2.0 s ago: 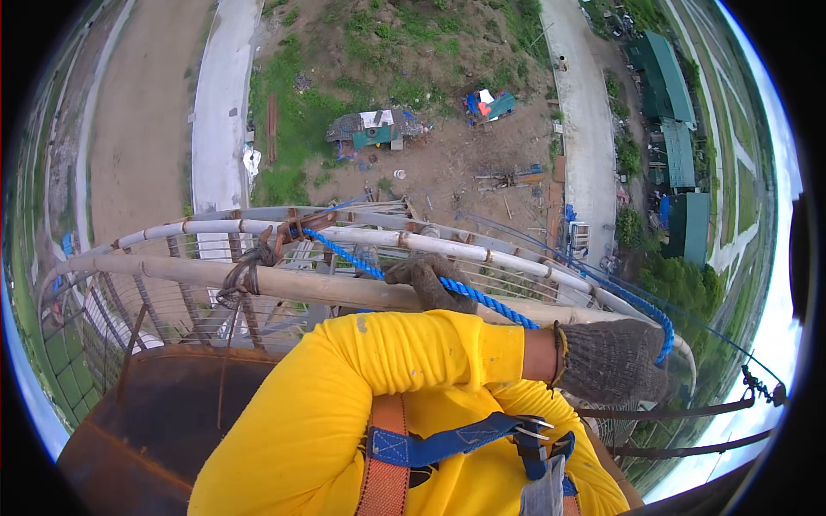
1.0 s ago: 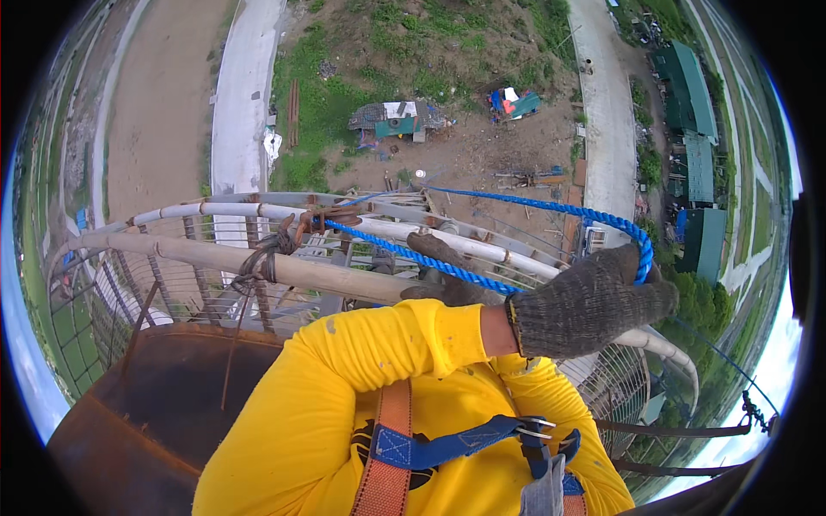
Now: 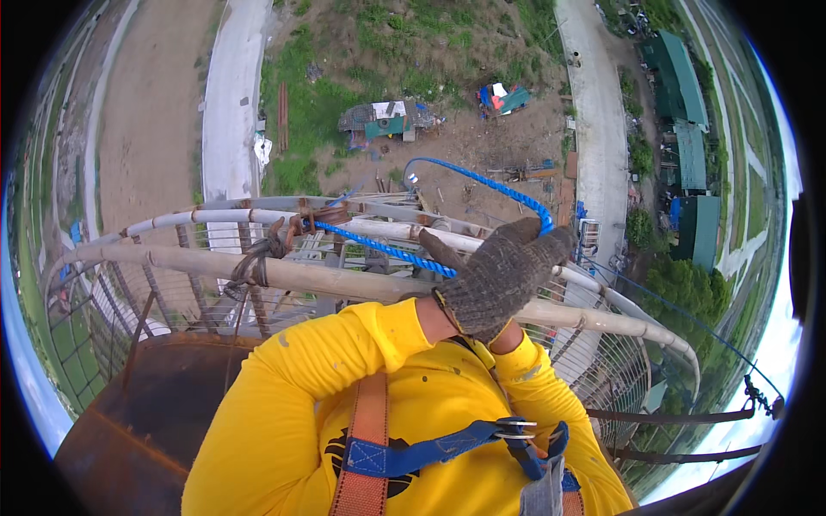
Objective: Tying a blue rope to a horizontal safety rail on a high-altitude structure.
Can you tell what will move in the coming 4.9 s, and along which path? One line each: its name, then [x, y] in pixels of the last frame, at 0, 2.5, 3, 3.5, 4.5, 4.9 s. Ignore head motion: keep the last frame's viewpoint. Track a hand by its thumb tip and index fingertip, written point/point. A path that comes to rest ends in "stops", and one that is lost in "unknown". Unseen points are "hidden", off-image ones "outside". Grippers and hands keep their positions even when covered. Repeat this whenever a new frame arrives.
blue twisted rope: [432, 266] [408, 263] [499, 210] [488, 280] [456, 309] [538, 246]
left hand: [547, 231]/[548, 227] [604, 289]/[593, 232] [428, 266]/[430, 248] [628, 304]/[610, 275] [625, 325]/[628, 288] [505, 283]/[488, 244]
right hand: [445, 288]/[440, 251] [590, 246]/[568, 237] [609, 214]/[582, 200] [427, 275]/[432, 252] [488, 288]/[495, 237] [682, 227]/[672, 234]

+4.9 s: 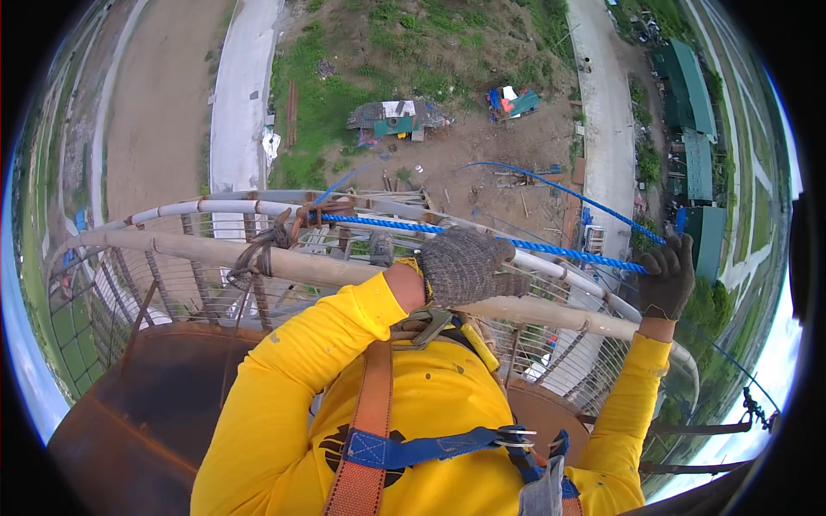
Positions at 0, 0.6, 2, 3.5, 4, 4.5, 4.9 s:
blue twisted rope: [549, 249] [522, 162] [418, 258] [401, 256] [533, 203] [529, 266] [526, 282]
left hand: [513, 285]/[499, 245] [391, 222]/[382, 213] [584, 273]/[591, 253] [638, 274]/[620, 208] [389, 234]/[393, 218] [680, 333]/[657, 301] [472, 270]/[464, 256]
right hand: [694, 239]/[685, 246] [703, 199]/[678, 178] [494, 277]/[489, 245] [529, 274]/[512, 244] [693, 214]/[673, 202] [505, 270]/[501, 245] [678, 256]/[662, 269]

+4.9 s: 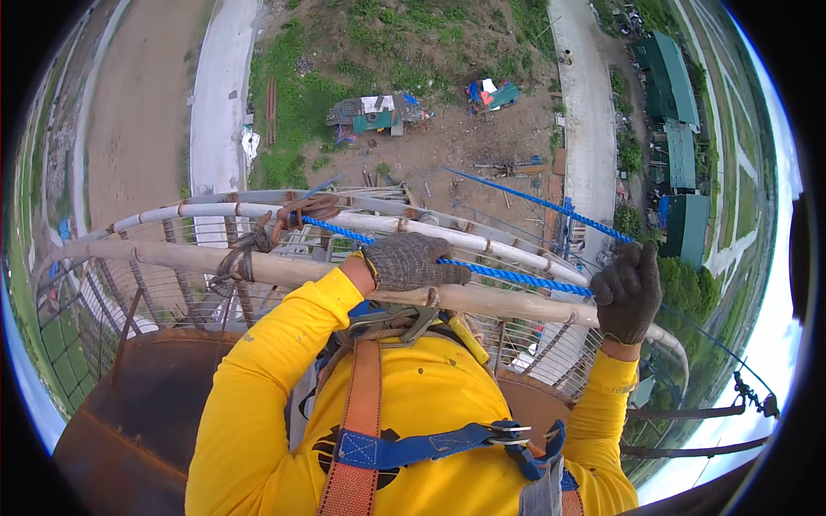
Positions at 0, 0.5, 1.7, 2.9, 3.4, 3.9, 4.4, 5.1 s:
blue twisted rope: [510, 276] [439, 281] [422, 234] [375, 220] [388, 201] [391, 225] stops
left hand: [456, 267]/[446, 252] [593, 321]/[589, 294] [582, 227]/[570, 238] [360, 227]/[344, 215] [348, 200]/[334, 194] [358, 189]/[344, 182] [369, 221]/[361, 192] [314, 206]/[315, 202]
right hand: [662, 246]/[647, 260] [472, 270]/[468, 250] [546, 244]/[545, 209] [569, 262]/[572, 262] [570, 262]/[571, 263] [570, 243]/[571, 245] [569, 245]/[571, 247] [564, 264]/[566, 264]

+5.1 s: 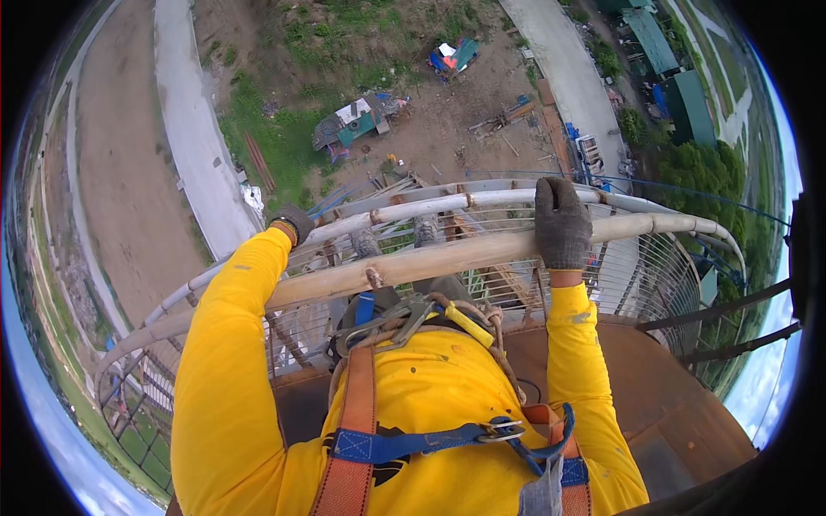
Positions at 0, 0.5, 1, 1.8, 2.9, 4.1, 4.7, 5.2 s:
left hand: [303, 232]/[304, 228] [291, 244]/[286, 233] [250, 268]/[245, 259] [245, 266]/[240, 259] stops
right hand: [542, 185]/[546, 185] [530, 201]/[533, 198] [611, 198]/[608, 194] stops

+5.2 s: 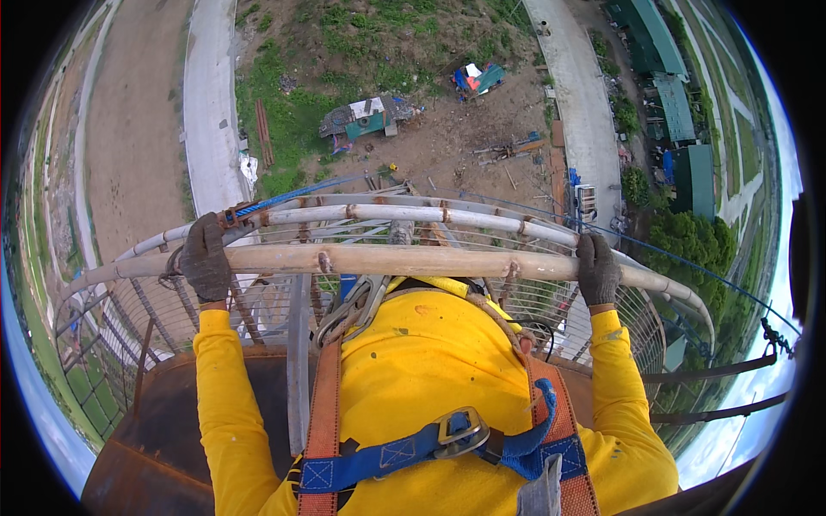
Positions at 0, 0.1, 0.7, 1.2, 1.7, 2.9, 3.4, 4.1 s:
left hand: [211, 226]/[210, 219] [211, 226]/[210, 218] [211, 226]/[211, 219] [211, 225]/[211, 218] [212, 225]/[211, 218] [214, 223]/[213, 216] [226, 220]/[222, 212] [231, 233]/[231, 225]
right hand: [587, 241]/[586, 240] [587, 241]/[586, 239] [587, 242]/[586, 240] [587, 241]/[586, 239] [588, 241]/[587, 238] outside [528, 267]/[535, 232] [538, 286]/[543, 259]

